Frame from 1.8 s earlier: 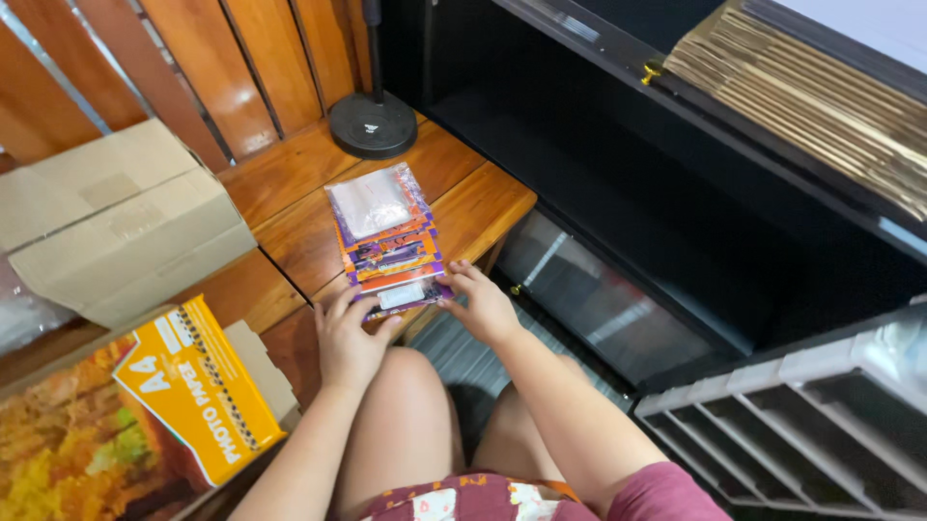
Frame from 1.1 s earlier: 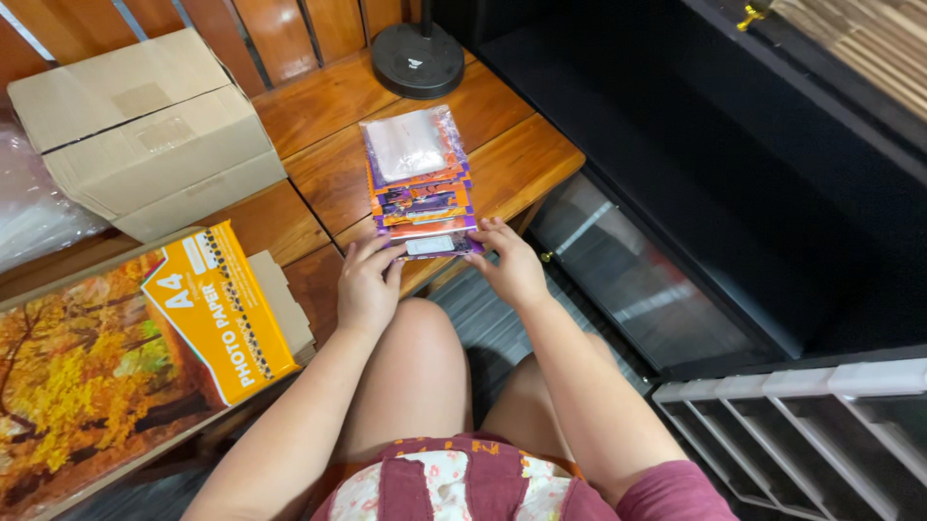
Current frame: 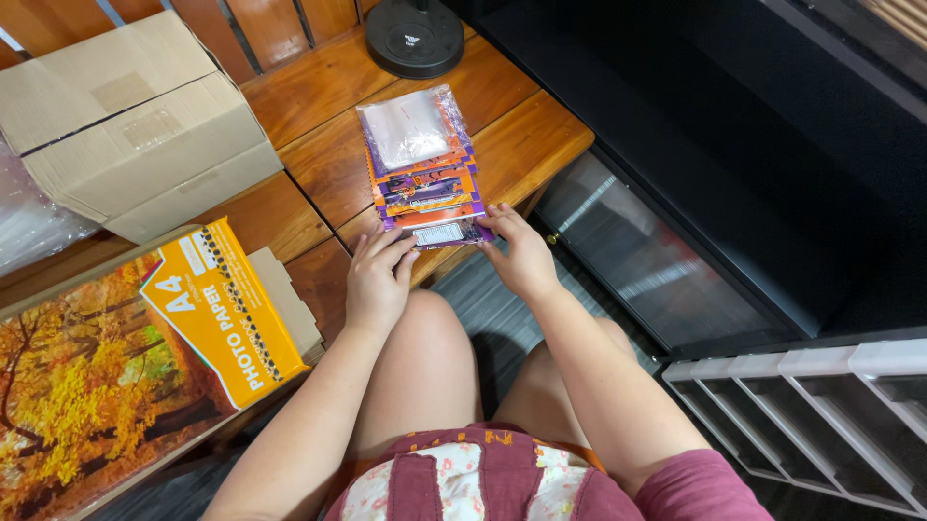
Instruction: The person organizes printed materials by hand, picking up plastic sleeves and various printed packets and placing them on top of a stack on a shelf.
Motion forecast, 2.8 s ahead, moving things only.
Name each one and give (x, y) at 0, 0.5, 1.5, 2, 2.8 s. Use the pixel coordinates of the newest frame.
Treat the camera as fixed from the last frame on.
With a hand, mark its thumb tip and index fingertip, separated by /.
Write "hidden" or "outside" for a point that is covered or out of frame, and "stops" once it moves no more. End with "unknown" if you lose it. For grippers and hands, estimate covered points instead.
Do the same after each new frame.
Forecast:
orange and purple packet with white barcode labels: (436, 230) (464, 220) outside outside outside
left hand: (417, 254)/(418, 240) (438, 246)/(435, 234) outside outside outside
right hand: (477, 244)/(478, 222) (508, 234)/(504, 218) outside outside outside

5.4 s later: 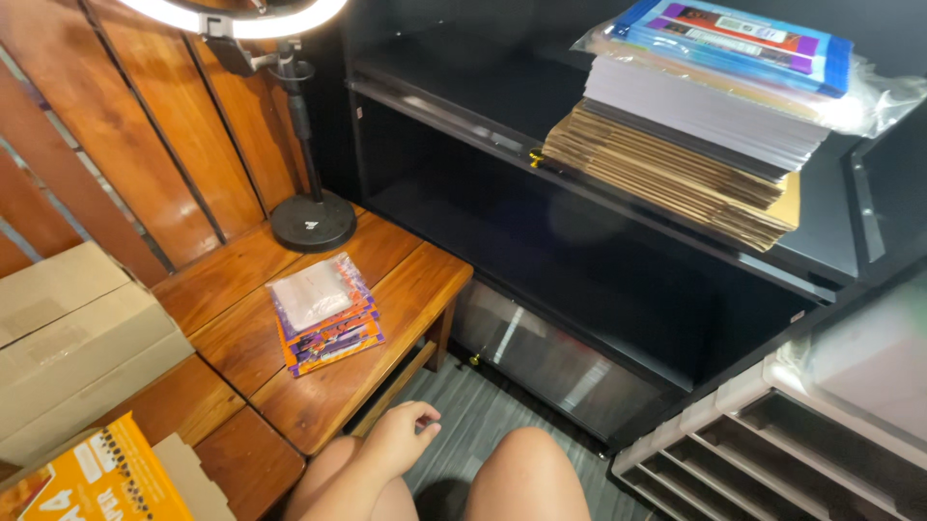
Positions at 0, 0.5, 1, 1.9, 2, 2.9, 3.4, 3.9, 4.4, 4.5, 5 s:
pack of clear plastic sleeves: (313, 294) (313, 294) (305, 293) (316, 296) (319, 293) (398, 270) stops
orange and purple Halloween ghost packet: hidden hidden hidden (308, 293) (308, 293) (312, 308) (319, 312) (323, 331) stops
left hand: (435, 428)/(438, 421) (425, 412)/(431, 411) (321, 324)/(313, 315) (288, 325)/(283, 321) (292, 320)/(291, 316) (333, 337)/(320, 319) (327, 347)/(294, 329) (331, 367)/(304, 348) (325, 368)/(303, 345) (325, 367)/(303, 344) (316, 362)/(302, 347)

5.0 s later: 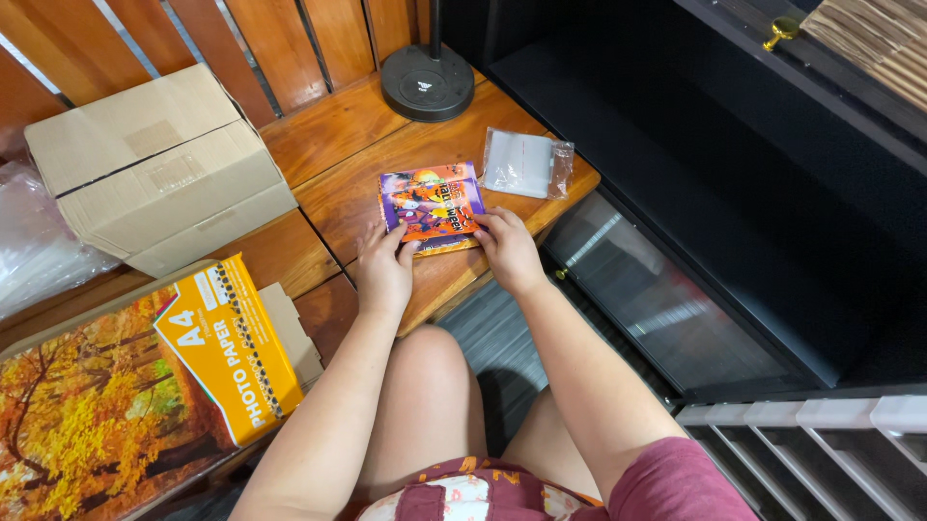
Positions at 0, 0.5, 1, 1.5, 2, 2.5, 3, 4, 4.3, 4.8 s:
orange and purple Halloween ghost packet: (433, 211) (433, 211) (433, 210) (434, 211) (433, 211) (433, 214) (437, 201) outside hidden outside
left hand: (417, 244)/(405, 224) (419, 242)/(405, 224) (421, 243)/(402, 225) (422, 246)/(403, 226) (421, 250)/(404, 227) (420, 248)/(405, 228) (420, 240)/(409, 221) outside outside outside
right hand: (474, 231)/(474, 216) (477, 229)/(476, 216) (480, 229)/(476, 216) (479, 229)/(475, 215) (477, 233)/(475, 216) (478, 232)/(475, 216) (489, 221)/(485, 207) outside unknown

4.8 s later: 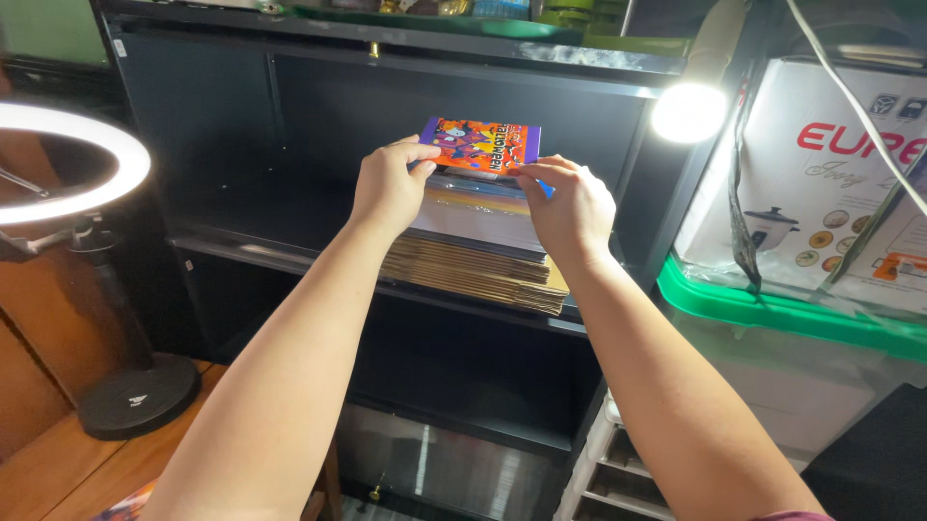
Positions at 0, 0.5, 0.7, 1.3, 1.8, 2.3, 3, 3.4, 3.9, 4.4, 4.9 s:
orange and purple Halloween ghost packet: (479, 146) (480, 162) (481, 166) (477, 169) (472, 173) hidden hidden hidden hidden hidden hidden
orange haunted-house packet with green lettering: (143, 502) (143, 502) (143, 502) (143, 502) (143, 502) (143, 502) (115, 519) outside outside stops
left hand: (429, 165)/(439, 152) (436, 166)/(445, 164) (433, 168)/(444, 169) (427, 168)/(430, 146) (323, 351)/(318, 318) outside outside outside outside outside outside
right hand: (519, 179)/(520, 171) (523, 185)/(519, 179) (524, 186)/(520, 181) (528, 185)/(527, 175) (406, 332)/(401, 321) (302, 442)/(294, 430) (227, 515)/(213, 487) (227, 520)/(217, 500) outside/(219, 499) (229, 509)/(228, 501) (229, 511)/(219, 498)

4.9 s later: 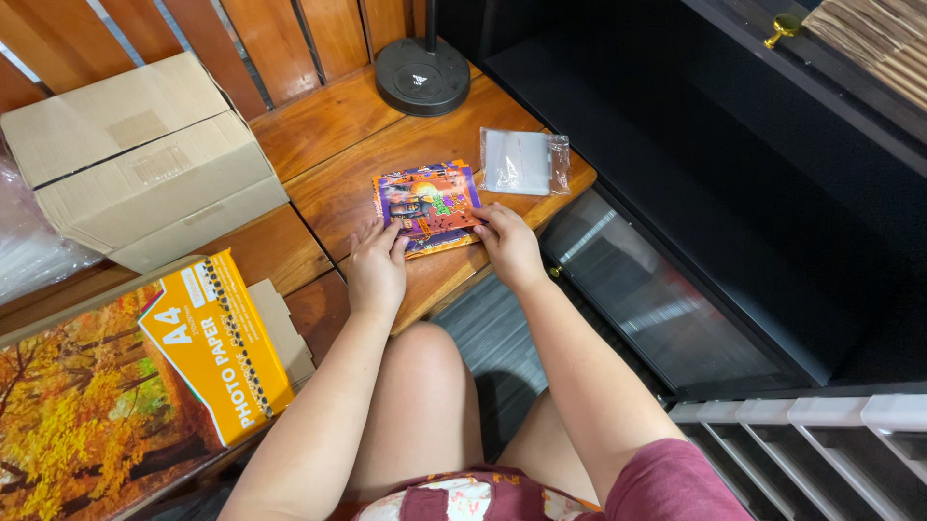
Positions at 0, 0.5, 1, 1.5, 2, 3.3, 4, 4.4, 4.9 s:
orange haunted-house packet with green lettering: (430, 207) (429, 207) (430, 207) (430, 207) (428, 207) (424, 202) (585, 61) outside hidden
left hand: (406, 239)/(400, 220) (407, 239)/(399, 220) (408, 241)/(398, 220) (408, 240)/(398, 219) (409, 239)/(398, 220) (407, 237)/(398, 220) (491, 134)/(492, 98) outside outside
right hand: (476, 227)/(471, 210) (476, 227)/(473, 212) (475, 228)/(473, 210) (474, 228)/(472, 211) (473, 229)/(471, 212) (476, 221)/(472, 210) (644, 128)/(646, 105) outside unknown

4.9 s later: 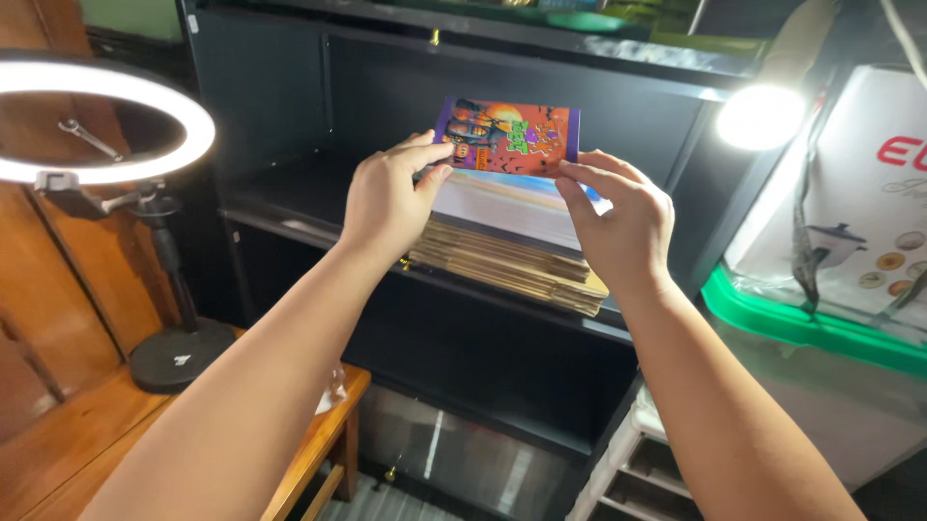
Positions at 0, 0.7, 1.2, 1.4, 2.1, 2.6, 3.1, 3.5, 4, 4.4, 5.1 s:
orange haunted-house packet with green lettering: (507, 139) (541, 139) (539, 155) (536, 158) (529, 163) (529, 163) hidden hidden hidden hidden hidden
orange and purple Halloween ghost packet: (190, 468) (190, 468) (190, 468) (190, 468) (190, 468) (190, 468) (190, 468) (170, 478) (166, 480) (171, 487) (173, 485)
left hand: (447, 168)/(452, 154) (484, 152)/(493, 143) (486, 157)/(493, 156) (486, 157)/(491, 159) (437, 154)/(435, 136) (301, 407)/(288, 381) outside/(178, 508) outside/(162, 514) outside/(172, 514) outside/(172, 515) outside/(179, 516)
right hand: (564, 181)/(568, 165) (582, 170)/(580, 158) (586, 180)/(581, 173) (586, 184)/(580, 179) (551, 182)/(552, 184) (401, 352)/(399, 350) (311, 441)/(300, 425) (276, 473)/(257, 455) (266, 484)/(252, 462) (263, 493)/(253, 462) (260, 485)/(254, 462)

